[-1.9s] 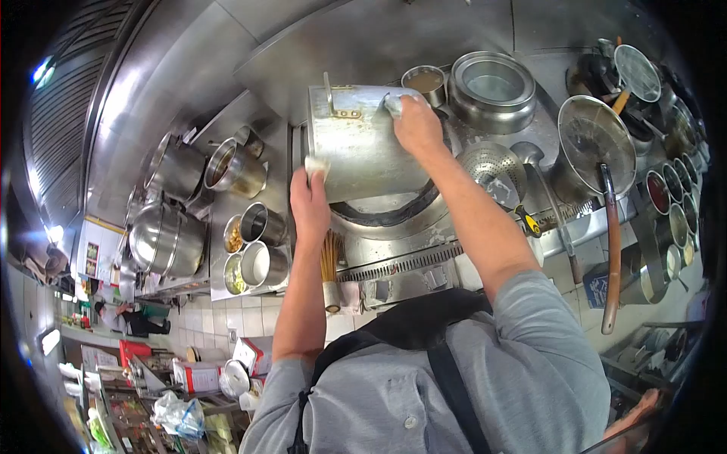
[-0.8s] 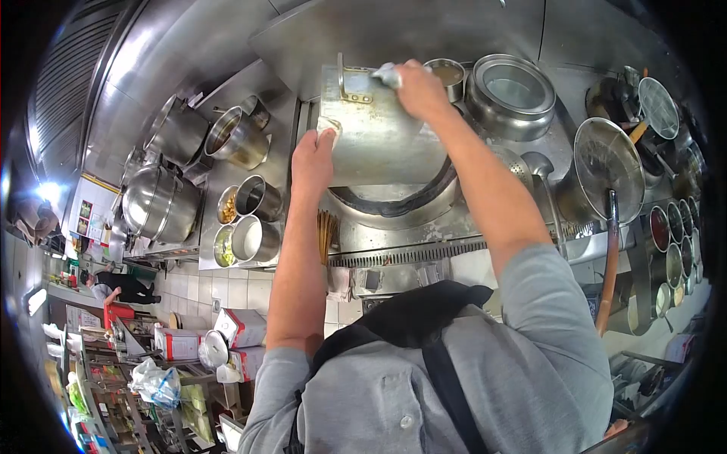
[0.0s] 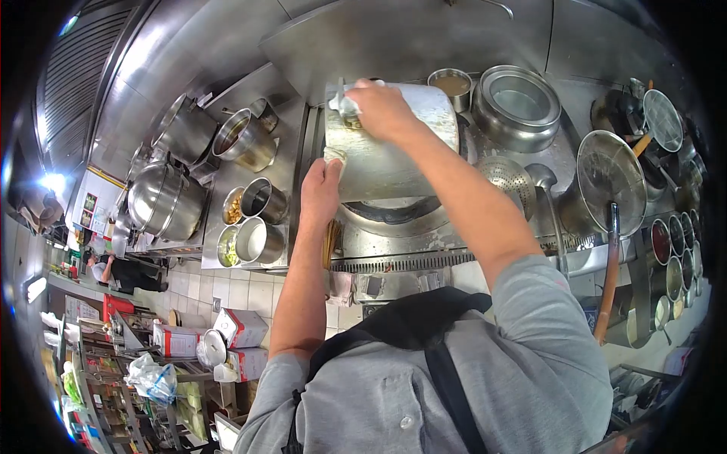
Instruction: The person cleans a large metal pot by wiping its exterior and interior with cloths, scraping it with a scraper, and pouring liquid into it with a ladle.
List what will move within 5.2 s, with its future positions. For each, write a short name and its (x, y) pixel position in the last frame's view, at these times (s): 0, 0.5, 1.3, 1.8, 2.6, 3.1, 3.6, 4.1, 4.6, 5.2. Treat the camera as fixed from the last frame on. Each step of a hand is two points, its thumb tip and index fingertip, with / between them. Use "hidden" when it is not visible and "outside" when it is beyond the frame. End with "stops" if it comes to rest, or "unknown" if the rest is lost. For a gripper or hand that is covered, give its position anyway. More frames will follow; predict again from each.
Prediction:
large metal stockpot: (392, 142) (386, 135) (386, 129) (384, 131) (383, 131) (388, 125) (389, 126) (387, 136) stops
white cloth: (334, 155) (329, 139) (326, 131) (329, 128) (328, 129) (342, 90) (345, 95) (333, 120) stops
soapy green scouring pad: (344, 104) (378, 118) (370, 112) (416, 79) (392, 176) (409, 184) (451, 196) (402, 118) (374, 126) (410, 99)
left hand: (336, 160)/(332, 176) (330, 141)/(329, 155) (328, 133)/(329, 148) (330, 131)/(330, 146) (331, 129)/(328, 141) (347, 90)/(340, 103) (348, 101)/(340, 110) (336, 123)/(334, 137) (335, 126)/(341, 134) (334, 125)/(340, 133)
right hand: (363, 109)/(349, 99) (398, 125)/(394, 115) (382, 124)/(380, 113) (425, 86)/(426, 81) (407, 191)/(394, 174) (412, 197)/(411, 195) (458, 198)/(464, 191) (397, 135)/(403, 120) (392, 134)/(392, 121) (411, 110)/(419, 103)

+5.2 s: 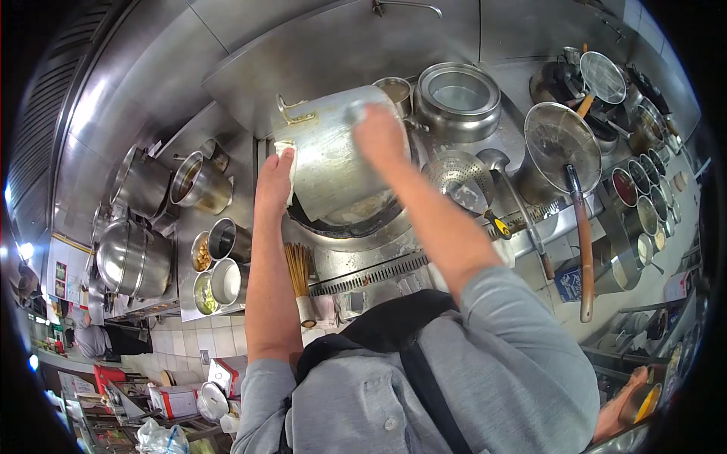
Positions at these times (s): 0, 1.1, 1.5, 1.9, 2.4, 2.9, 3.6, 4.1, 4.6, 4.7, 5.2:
white cloth: (285, 150) (285, 149) (285, 148) (285, 148) (290, 155) (301, 164) (302, 174) (305, 176) (307, 188) (309, 188) (313, 192)
soapy green scouring pad: (356, 112) (385, 117) (371, 142) (361, 155) (369, 121) (376, 90) (377, 84) (335, 126) (340, 130) (379, 91) (356, 100)
left hand: (288, 151)/(294, 158) (288, 148)/(293, 154) (288, 144)/(293, 150) (290, 146)/(293, 152) (294, 153)/(300, 158) (303, 166)/(306, 177) (307, 177)/(306, 187) (310, 179)/(308, 190) (312, 190)/(309, 202) (315, 192)/(311, 202) (318, 196)/(314, 205)
right hand: (358, 123)/(365, 115) (385, 132)/(388, 117) (370, 153)/(376, 139) (365, 163)/(372, 150) (373, 130)/(372, 117) (374, 104)/(376, 98) (382, 93)/(381, 91) (345, 135)/(345, 119) (352, 136)/(353, 123) (380, 103)/(384, 94) (355, 106)/(360, 98)

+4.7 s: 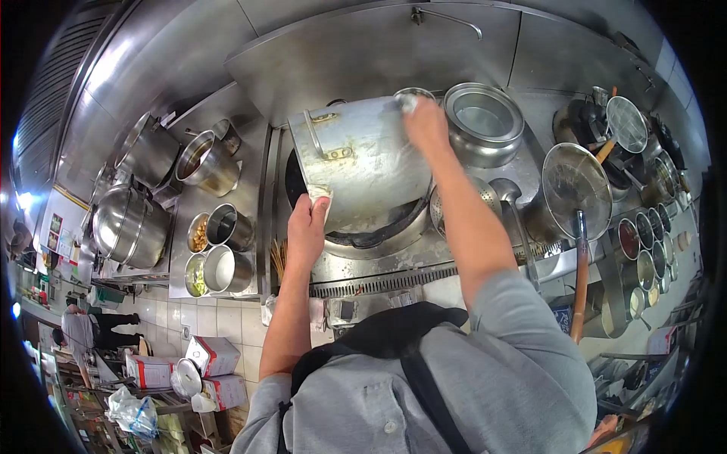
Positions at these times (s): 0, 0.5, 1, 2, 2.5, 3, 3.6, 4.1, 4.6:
soapy green scouring pad: (406, 104) (381, 110) (355, 131) (309, 144) (382, 132) (374, 139) (371, 133) (406, 119) (339, 136)
right hand: (405, 117)/(411, 108) (379, 117)/(386, 109) (361, 138)/(361, 127) (334, 143)/(322, 132) (399, 139)/(381, 128) (391, 143)/(373, 133) (386, 138)/(368, 127) (414, 127)/(402, 116) (358, 139)/(338, 128)

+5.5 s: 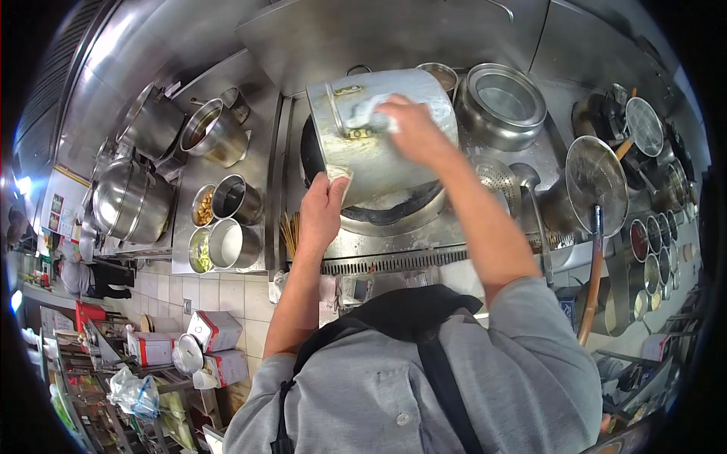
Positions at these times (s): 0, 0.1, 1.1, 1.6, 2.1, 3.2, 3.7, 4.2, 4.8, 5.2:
large metal stockpot: (383, 134) (385, 133) (379, 137) (376, 129) (372, 110) (373, 117) (375, 113) (372, 119) (374, 123) (378, 138)
white cloth: (340, 175) (340, 174) (353, 188) (372, 190) hidden (335, 151) (336, 151) (336, 152) (336, 161) (328, 179)
soapy green scouring pad: (373, 113) (432, 103) (393, 123) (436, 84) (335, 134) (354, 120) (322, 125) (388, 110) (398, 129) (406, 196)
left hand: (344, 178)/(334, 188) (343, 178)/(334, 188) (359, 192)/(353, 194) (374, 201)/(367, 206) (354, 163)/(346, 168) (338, 157)/(335, 158) (333, 155)/(329, 157) (339, 158)/(336, 158) (334, 167)/(330, 171) (326, 186)/(320, 189)
right hand: (393, 122)/(377, 116) (442, 116)/(427, 103) (411, 127)/(404, 115) (437, 96)/(439, 86) (353, 145)/(343, 124) (370, 130)/(360, 115) (343, 143)/(328, 126) (394, 120)/(395, 101) (384, 140)/(407, 122) (400, 199)/(418, 183)

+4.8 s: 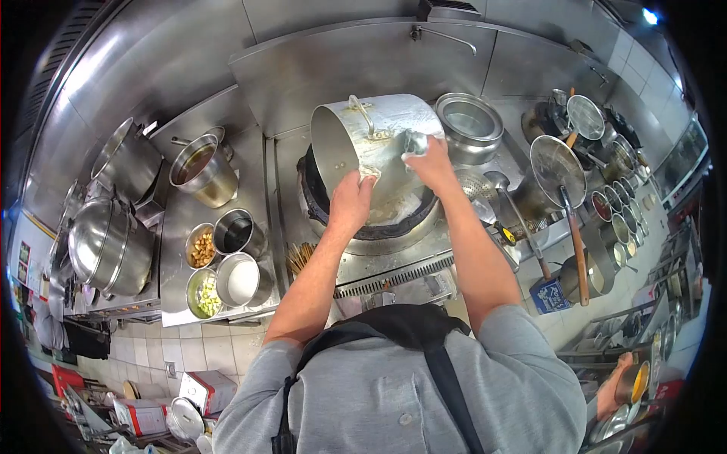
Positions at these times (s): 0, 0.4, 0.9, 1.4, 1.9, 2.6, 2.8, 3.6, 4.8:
white cloth: (369, 174) (365, 190) (397, 217) (435, 245) (428, 251) (400, 265) (383, 267) (355, 232) (342, 265)
soapy green scouring pad: (415, 145) (432, 196) (448, 225) (457, 244) (457, 250) (427, 250) (418, 270) (432, 247) (436, 247)
left hand: (371, 178)/(362, 185) (366, 195)/(356, 201) (401, 227)/(399, 225) (451, 253)/(439, 239) (443, 253)/(443, 250) (410, 248)/(409, 249) (401, 262)/(400, 263) (363, 226)/(361, 221) (340, 270)/(333, 260)
right hand: (406, 154)/(420, 140) (431, 197)/(436, 186) (450, 223)/(446, 214) (461, 238)/(453, 234) (459, 250)/(454, 242) (434, 246)/(426, 239) (422, 265)/(416, 257) (423, 256)/(432, 239) (436, 253)/(443, 238)

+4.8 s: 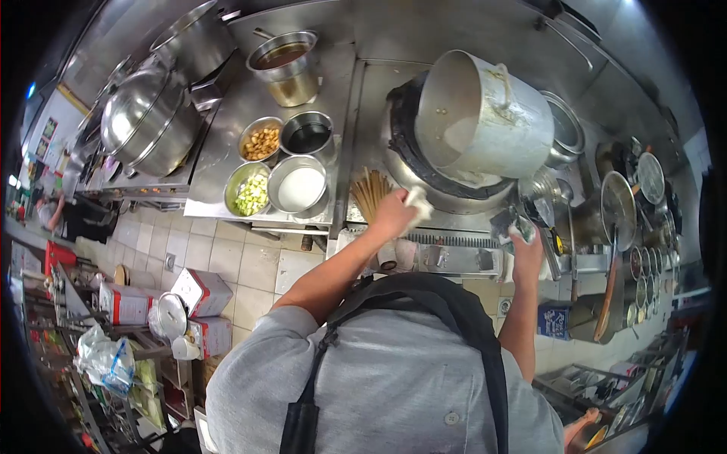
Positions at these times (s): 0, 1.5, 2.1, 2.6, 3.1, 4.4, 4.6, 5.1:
white cloth: (418, 205) (478, 159) (476, 159) (474, 154) (476, 154) (480, 162) stops
soapy green scouring pad: (512, 225) (535, 144) (549, 156) (502, 163) (511, 167) (555, 128) (533, 125) (551, 117)
left hand: (415, 210)/(409, 198) (482, 160)/(478, 158) (481, 160)/(477, 159) (482, 159)/(477, 162) (487, 162)/(475, 163) (486, 165)/(477, 162) stops
right hand: (512, 230)/(519, 219) (529, 149)/(547, 144) (551, 159)/(552, 147) (504, 166)/(508, 154) (505, 171)/(520, 163) (554, 135)/(555, 131) (543, 136)/(542, 130) (553, 128)/(555, 117)

